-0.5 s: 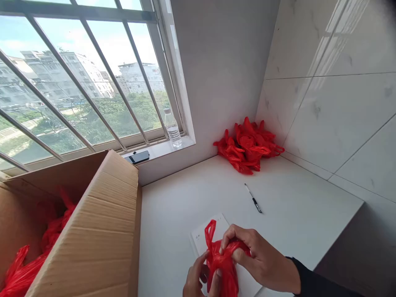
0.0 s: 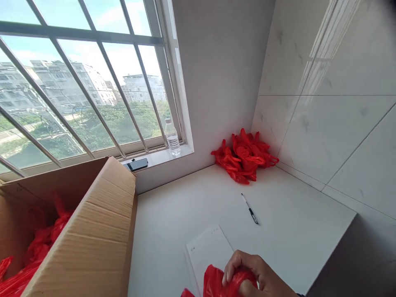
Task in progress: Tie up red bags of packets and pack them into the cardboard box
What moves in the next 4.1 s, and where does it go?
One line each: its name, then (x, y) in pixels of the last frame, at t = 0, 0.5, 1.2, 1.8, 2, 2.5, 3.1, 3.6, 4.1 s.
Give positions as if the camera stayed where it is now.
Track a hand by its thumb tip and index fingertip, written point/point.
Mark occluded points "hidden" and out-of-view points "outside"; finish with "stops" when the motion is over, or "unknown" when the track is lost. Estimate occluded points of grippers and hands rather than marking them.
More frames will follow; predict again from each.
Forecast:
red plastic bag of packets: (222, 285) outside outside outside outside outside outside outside outside
right hand: (235, 289)/(230, 284) (256, 263)/(248, 250) outside (243, 287)/(238, 293) (238, 293)/(236, 286) (251, 286)/(242, 270) (247, 287)/(243, 264) outside outside

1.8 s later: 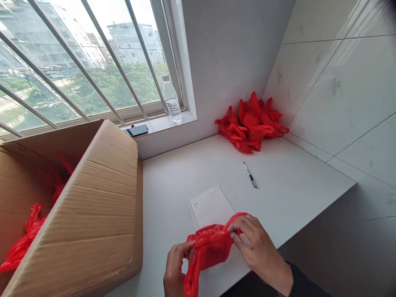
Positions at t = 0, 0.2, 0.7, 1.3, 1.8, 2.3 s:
red plastic bag of packets: (210, 246) (213, 245) (216, 242) (211, 240) (211, 242) (218, 249)
left hand: (193, 250)/(195, 246) (197, 251)/(196, 235) (192, 250)/(189, 239) (191, 244)/(187, 244) (187, 255)/(189, 259) (196, 254)/(194, 253)
right hand: (235, 232)/(230, 236) (230, 235)/(228, 231) (242, 231)/(235, 220) (239, 232)/(237, 216) (239, 261)/(227, 262) (227, 249)/(223, 253)

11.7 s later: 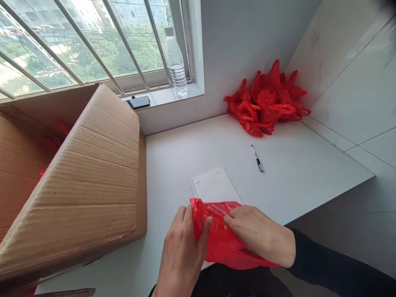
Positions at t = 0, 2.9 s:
red plastic bag of packets: (223, 237) (226, 223)
left hand: (206, 219)/(203, 224) (207, 209)/(200, 209)
right hand: (242, 223)/(234, 229) (256, 231)/(238, 225)

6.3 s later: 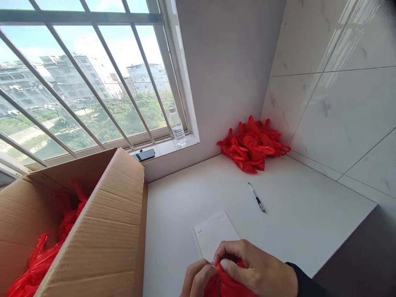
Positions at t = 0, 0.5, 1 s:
right hand: (222, 263)/(215, 269) (226, 250)/(221, 257) (245, 253)/(236, 245)

